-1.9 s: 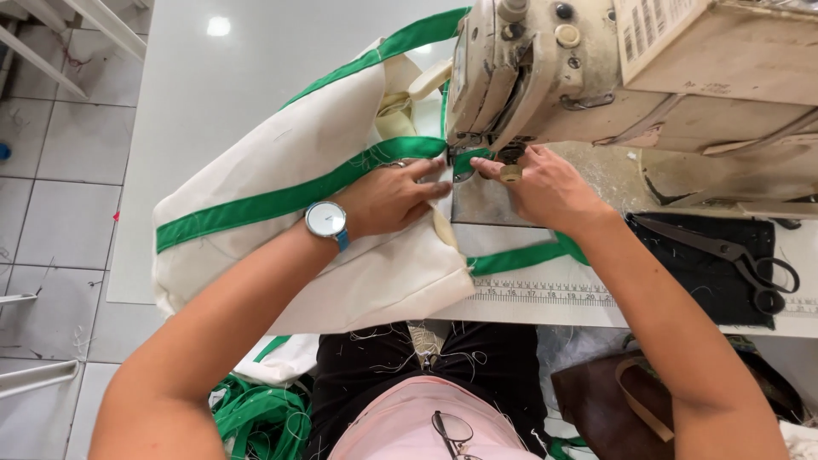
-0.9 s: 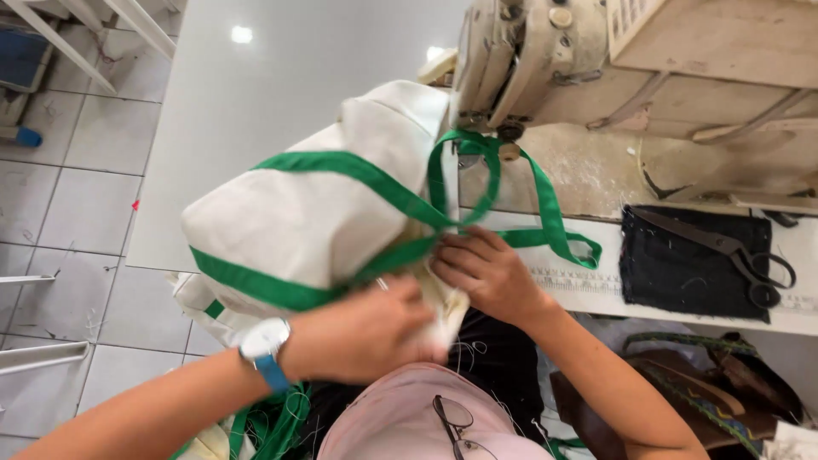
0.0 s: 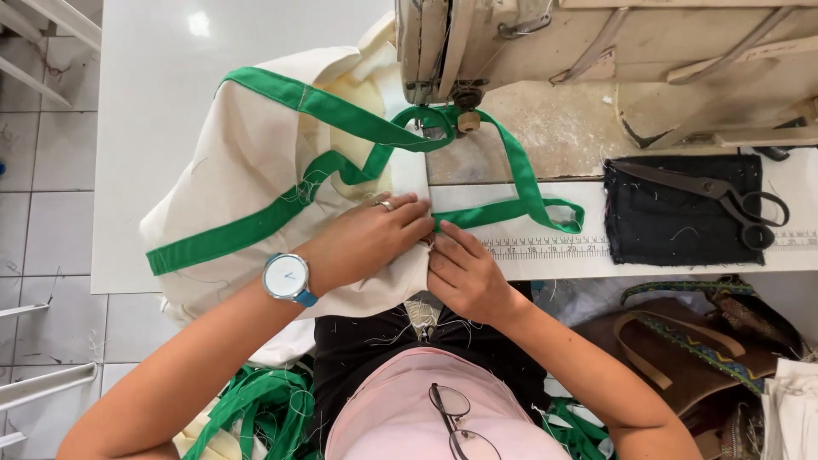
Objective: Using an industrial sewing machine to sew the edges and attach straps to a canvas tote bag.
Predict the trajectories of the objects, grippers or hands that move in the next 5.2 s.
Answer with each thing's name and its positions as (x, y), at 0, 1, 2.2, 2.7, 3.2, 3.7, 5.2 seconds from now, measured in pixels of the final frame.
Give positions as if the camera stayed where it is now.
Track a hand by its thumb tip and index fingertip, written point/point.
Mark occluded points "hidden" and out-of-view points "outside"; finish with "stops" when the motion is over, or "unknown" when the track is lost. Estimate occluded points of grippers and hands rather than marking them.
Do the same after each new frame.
white canvas tote bag with green straps: (297, 185) (291, 181) (276, 167) (279, 159) (267, 117) (267, 112) (294, 149)
left hand: (405, 235)/(428, 225) (389, 249)/(404, 246) (413, 207)/(431, 187) (403, 199)/(421, 181) (388, 146)/(389, 127) (366, 93)/(368, 62) (329, 93)/(368, 50)
right hand: (420, 262)/(424, 269) (412, 259)/(414, 259) (425, 261)/(416, 263) (431, 244)/(422, 248) (416, 198)/(409, 198) (427, 168)/(416, 171) (410, 245)/(408, 229)

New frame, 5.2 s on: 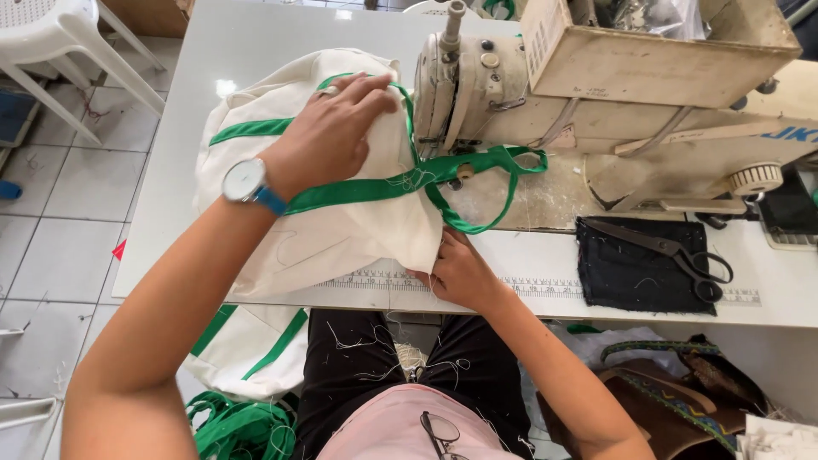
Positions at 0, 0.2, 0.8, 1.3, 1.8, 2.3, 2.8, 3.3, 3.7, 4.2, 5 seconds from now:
white canvas tote bag with green straps: (326, 179) (324, 187) (316, 208) (302, 181) (308, 203) (306, 203) (307, 207) (313, 219) (309, 219) (300, 196) (300, 196)
large black scissors: (670, 250) (670, 250) (670, 250) (670, 250) (670, 250) (670, 250) (660, 246) (623, 246) (496, 215) (513, 264) (621, 243)
left hand: (362, 138)/(395, 111) (373, 129)/(397, 118) (407, 408)/(387, 411) (371, 233)/(351, 188) (381, 266)/(386, 251) (423, 236)/(414, 192) (403, 193)/(402, 200) (402, 194)/(403, 203) (403, 194)/(405, 203) (410, 314)/(408, 329) (317, 346)/(325, 332)
right hand: (410, 271)/(410, 258) (411, 271)/(413, 257) (413, 263)/(418, 266) (403, 258)/(402, 257) (412, 263)/(402, 251) (416, 276)/(404, 267) (570, 238)/(572, 212) (557, 226)/(554, 219) (427, 189)/(442, 190) (443, 260)/(459, 249) (569, 222)/(572, 205)

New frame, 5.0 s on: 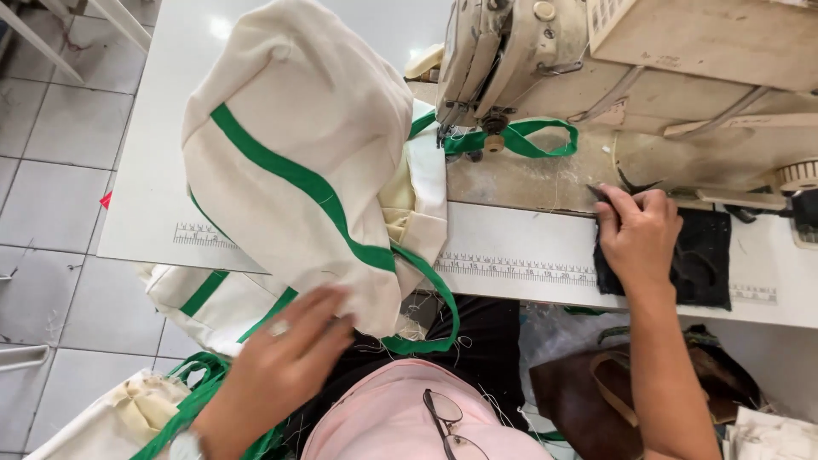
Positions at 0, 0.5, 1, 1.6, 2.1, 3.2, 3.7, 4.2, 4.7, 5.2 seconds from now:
white canvas tote bag with green straps: (313, 166) (314, 172) (314, 155) (325, 168) (294, 117) (313, 175) (330, 197) (329, 196) (336, 165) (327, 171)
large black scissors: (654, 233) (652, 233) (616, 224) (645, 226) stops
left hand: (330, 328)/(338, 314) (416, 163)/(412, 172) (431, 321)/(447, 308) (395, 310)/(382, 329) (315, 208)/(267, 200) (381, 354)/(356, 367) (429, 371)/(404, 393) (427, 258)/(409, 258) (438, 229)/(446, 222) (437, 258)/(453, 227)
right hand: (600, 206)/(606, 187) (619, 226)/(632, 204) (607, 214)/(589, 190) (473, 245)/(469, 214) (404, 198)/(401, 159) (487, 245)/(484, 248) (443, 265)/(423, 248) (443, 281)/(431, 278) (423, 275)/(420, 272) (427, 279)/(424, 274)

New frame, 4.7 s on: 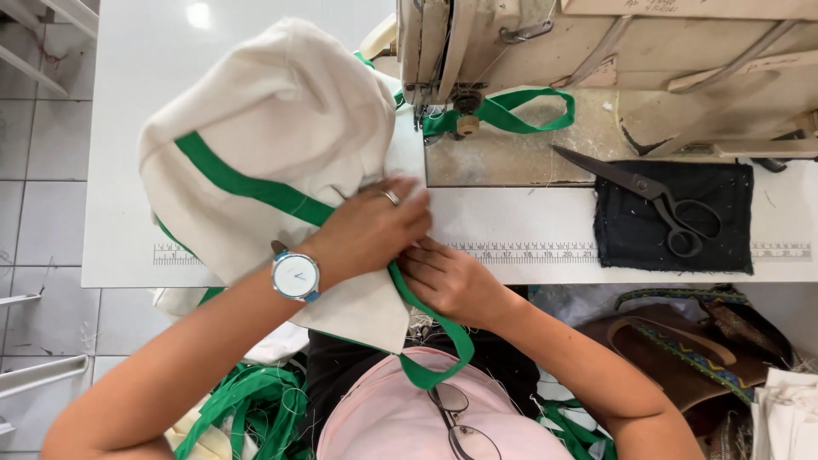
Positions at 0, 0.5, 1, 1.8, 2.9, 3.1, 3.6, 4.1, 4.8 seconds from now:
white canvas tote bag with green straps: (288, 172) (287, 181) (282, 170) (288, 116) (261, 242) (241, 181) (244, 210) (251, 218) (267, 214)
left hand: (416, 223)/(424, 215) (423, 251)/(437, 215) (405, 218)/(412, 196) (395, 140)/(404, 127) (386, 278)/(386, 260) (322, 169)/(284, 119) (431, 244)/(428, 197) (393, 216)/(389, 190) (413, 182)/(414, 149)
right hand: (404, 276)/(401, 273) (407, 282)/(404, 276) (397, 258)/(394, 251) (403, 177)/(403, 177) (403, 242)/(381, 223) (401, 242)/(384, 236) (398, 273)/(399, 273) (427, 284)/(413, 278) (412, 274)/(413, 275)

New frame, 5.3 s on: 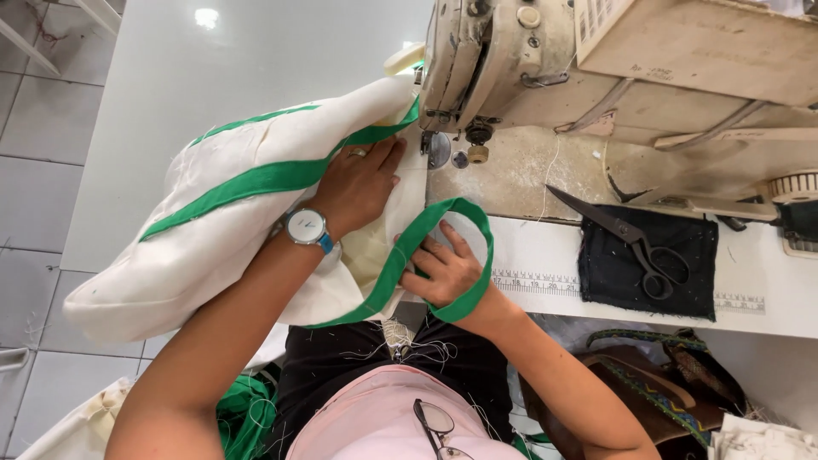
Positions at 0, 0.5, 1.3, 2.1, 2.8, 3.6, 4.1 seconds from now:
white canvas tote bag with green straps: (262, 211) (261, 187) (266, 201) (268, 197) (266, 202) (254, 189) (273, 172)
large black scissors: (630, 235) (630, 235) (630, 235) (620, 227) (555, 228) (636, 240) (636, 240)
left hand: (401, 172)/(407, 145) (418, 207)/(397, 196) (393, 238)/(398, 241) (404, 206)/(402, 213) (392, 412)/(398, 403) (398, 239)/(412, 217) (409, 210)/(420, 189)
right hand: (395, 266)/(405, 274) (393, 270)/(405, 262) (474, 275)/(462, 278) (594, 232)/(611, 198) (549, 225)/(521, 197) (437, 272)/(431, 240) (449, 227)/(444, 200)

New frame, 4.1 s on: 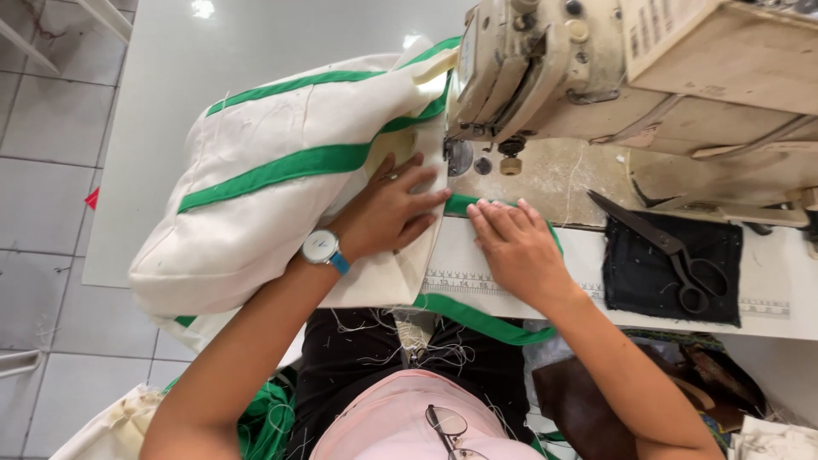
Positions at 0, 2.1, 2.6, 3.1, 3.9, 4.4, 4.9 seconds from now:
white canvas tote bag with green straps: (300, 185) (307, 170) (301, 170) (213, 231) (217, 231) (217, 227) (214, 235)
large black scissors: (670, 247) (670, 247) (670, 247) (670, 247) (658, 243) (493, 234) (529, 248)
left hand: (436, 219)/(447, 197) (445, 177)/(439, 141) (440, 190)/(436, 150) (376, 246)/(386, 209) (391, 207)/(383, 207) (396, 189)/(397, 195) (403, 232)/(403, 209)

